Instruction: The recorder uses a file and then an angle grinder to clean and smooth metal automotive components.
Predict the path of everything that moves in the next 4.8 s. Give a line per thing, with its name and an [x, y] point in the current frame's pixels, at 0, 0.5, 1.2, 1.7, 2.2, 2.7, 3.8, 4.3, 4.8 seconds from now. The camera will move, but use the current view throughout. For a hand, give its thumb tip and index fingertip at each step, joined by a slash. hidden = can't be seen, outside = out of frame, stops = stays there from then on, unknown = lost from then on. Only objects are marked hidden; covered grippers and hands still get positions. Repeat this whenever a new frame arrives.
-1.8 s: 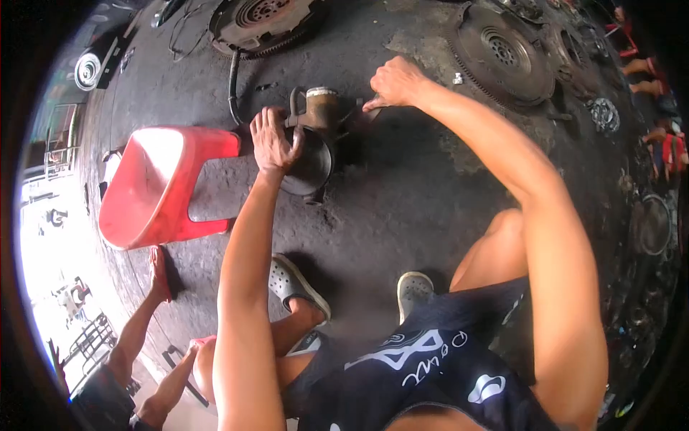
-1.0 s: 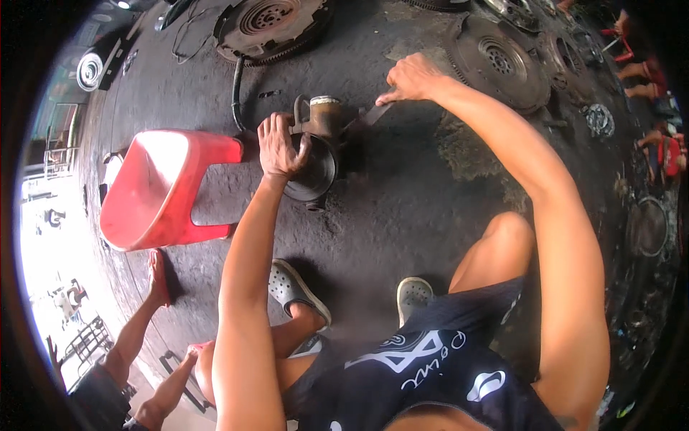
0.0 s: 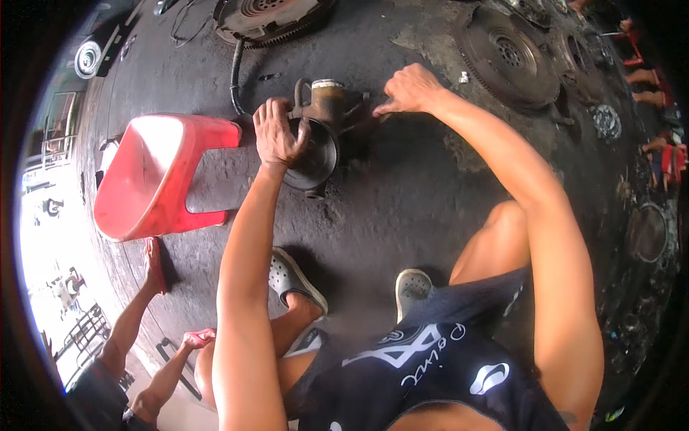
flat metal file: [378, 111] [364, 115] [353, 144] [385, 204] [365, 196] [368, 176] [402, 96] [366, 113] [376, 122]
right hand: [374, 121]/[401, 102] [373, 113]/[392, 95] [366, 161]/[381, 142] [410, 199]/[425, 183] [381, 186]/[396, 170] [389, 171]/[402, 167] [414, 96]/[431, 77] [373, 121]/[380, 98] [393, 141]/[411, 145]

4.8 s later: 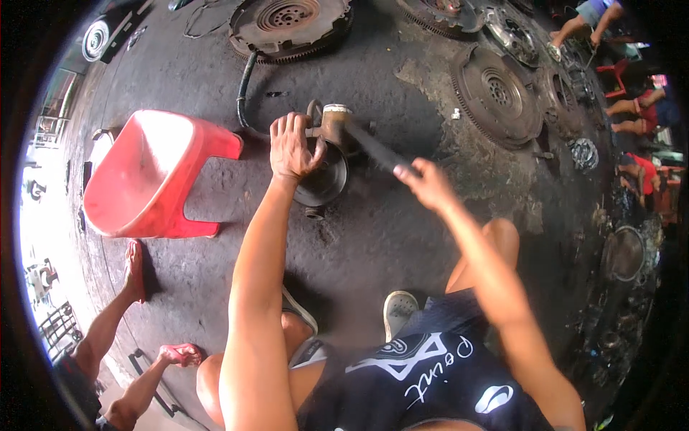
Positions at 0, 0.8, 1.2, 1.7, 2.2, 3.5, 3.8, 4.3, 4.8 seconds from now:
flat metal file: [379, 150] [387, 178] [399, 155] [360, 160] [358, 188] [374, 178] [391, 176] [374, 168] [352, 164]
right hand: [395, 169]/[408, 174] [393, 197]/[401, 181] [410, 161]/[402, 145] [373, 158]/[374, 153] [366, 181]/[369, 181] [383, 174]/[388, 167] [391, 181]/[398, 157] [403, 123]/[392, 147] [359, 123]/[358, 148]

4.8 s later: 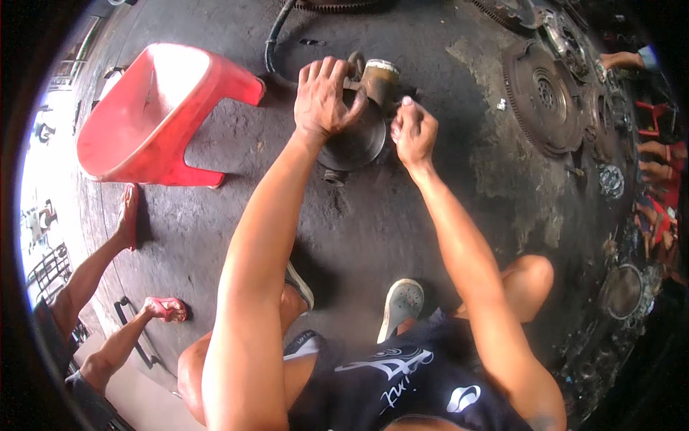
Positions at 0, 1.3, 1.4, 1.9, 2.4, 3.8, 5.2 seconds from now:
flat metal file: [393, 131] [397, 149] [409, 144] [430, 138] [416, 116] [443, 150] [544, 157]
left hand: [364, 93]/[350, 68] [363, 90]/[349, 68] [362, 88]/[347, 67] [362, 90]/[350, 69] [365, 93]/[353, 70] [357, 94]/[344, 75] [302, 100]/[277, 70]
right hand: [411, 86]/[403, 115] [436, 112]/[422, 135] [459, 111]/[440, 131] [487, 106]/[471, 124] [453, 83]/[444, 96] [469, 148]/[464, 143] [546, 203]/[552, 192]

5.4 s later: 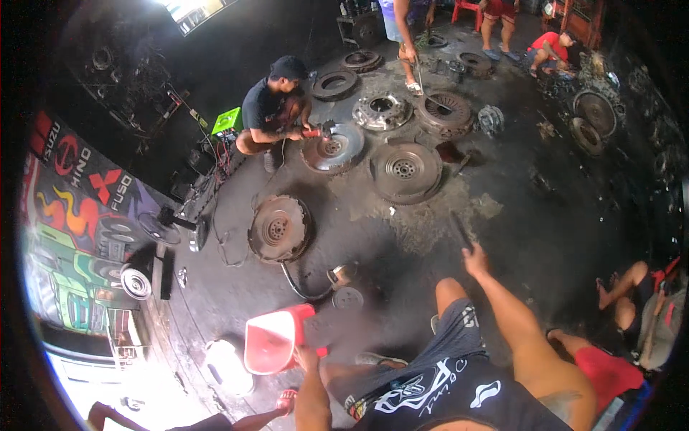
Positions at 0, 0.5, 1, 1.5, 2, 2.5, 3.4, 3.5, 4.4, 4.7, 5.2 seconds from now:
flat metal file: [461, 232] [537, 295] [570, 287] hidden hidden hidden [530, 121] [531, 122] [504, 119] [506, 117] [474, 126]
left hand: [310, 342]/[301, 341] [364, 377]/[355, 385] [429, 293]/[413, 304] [487, 121]/[479, 128] [469, 125]/[459, 135] [544, 221]/[548, 236] [519, 185]/[520, 201] [518, 183]/[519, 199] [537, 196]/[539, 212] [528, 192]/[530, 206] [517, 219]/[518, 235]
right hand: [463, 247]/[472, 241] [551, 295]/[555, 297] [589, 279]/[589, 284] [595, 214]/[597, 224] [579, 154]/[582, 160] [540, 106]/[543, 109] [539, 104]/[541, 107] [541, 106]/[544, 109] [519, 103]/[519, 104] [522, 104]/[522, 105] [488, 108]/[486, 106]

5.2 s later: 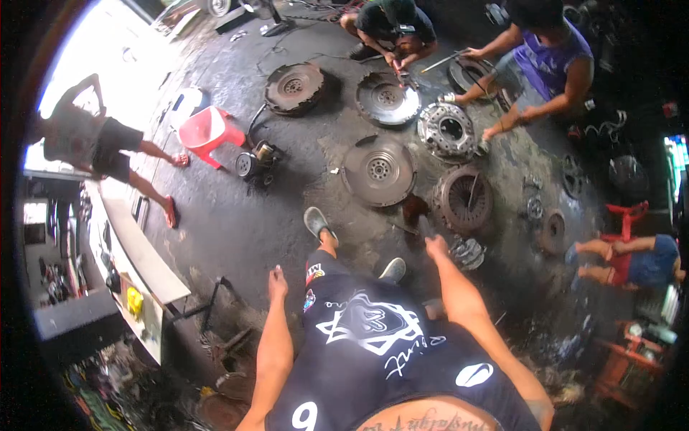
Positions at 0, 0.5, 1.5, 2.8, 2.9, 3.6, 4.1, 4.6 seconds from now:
flat metal file: [425, 227] [368, 187] hidden [304, 118] stops
red angle grinder: [401, 73] [401, 73] [401, 73] [406, 86] [404, 90] [388, 95] [390, 75] [370, 71]
left hand: [279, 265]/[278, 270] [222, 247]/[226, 256] [228, 231]/[231, 242] [239, 123]/[236, 126] [244, 113]/[241, 117] [239, 69]/[236, 76] [236, 52]/[236, 59] [230, 71]/[232, 79]
right hand: [425, 237]/[436, 236] [346, 177]/[361, 175] [354, 176]/[361, 178] [394, 55]/[388, 58] [392, 57]/[387, 62] [381, 65]/[378, 64] [372, 44]/[372, 46] [332, 52]/[342, 52]

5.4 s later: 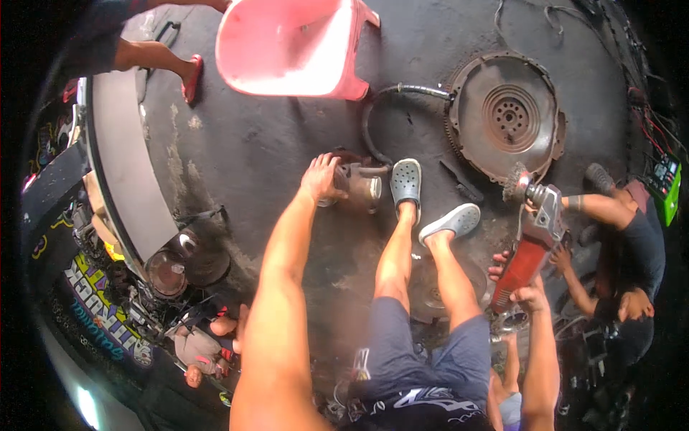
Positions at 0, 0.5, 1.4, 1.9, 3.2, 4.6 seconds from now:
rusty water pump with pulley and hose: [351, 183] [349, 182] [358, 168] [390, 135] [394, 111] [394, 111]
red plastic stool: [293, 46] [293, 46] [293, 46] [293, 46] [289, 43] [280, 272]
red angle grinder: [531, 248] [524, 245] [514, 265] [498, 275] [488, 249] [430, 234]
left hand: [341, 197]/[336, 160] [329, 191]/[323, 166] [353, 188]/[357, 171] [375, 153]/[392, 136] [286, 80]/[291, 97] [444, 273]/[410, 238]
right hand: [514, 297]/[507, 251] [507, 290]/[502, 247] [501, 312]/[503, 275] [486, 319]/[485, 287] [473, 287]/[475, 259] [405, 270]/[421, 254]

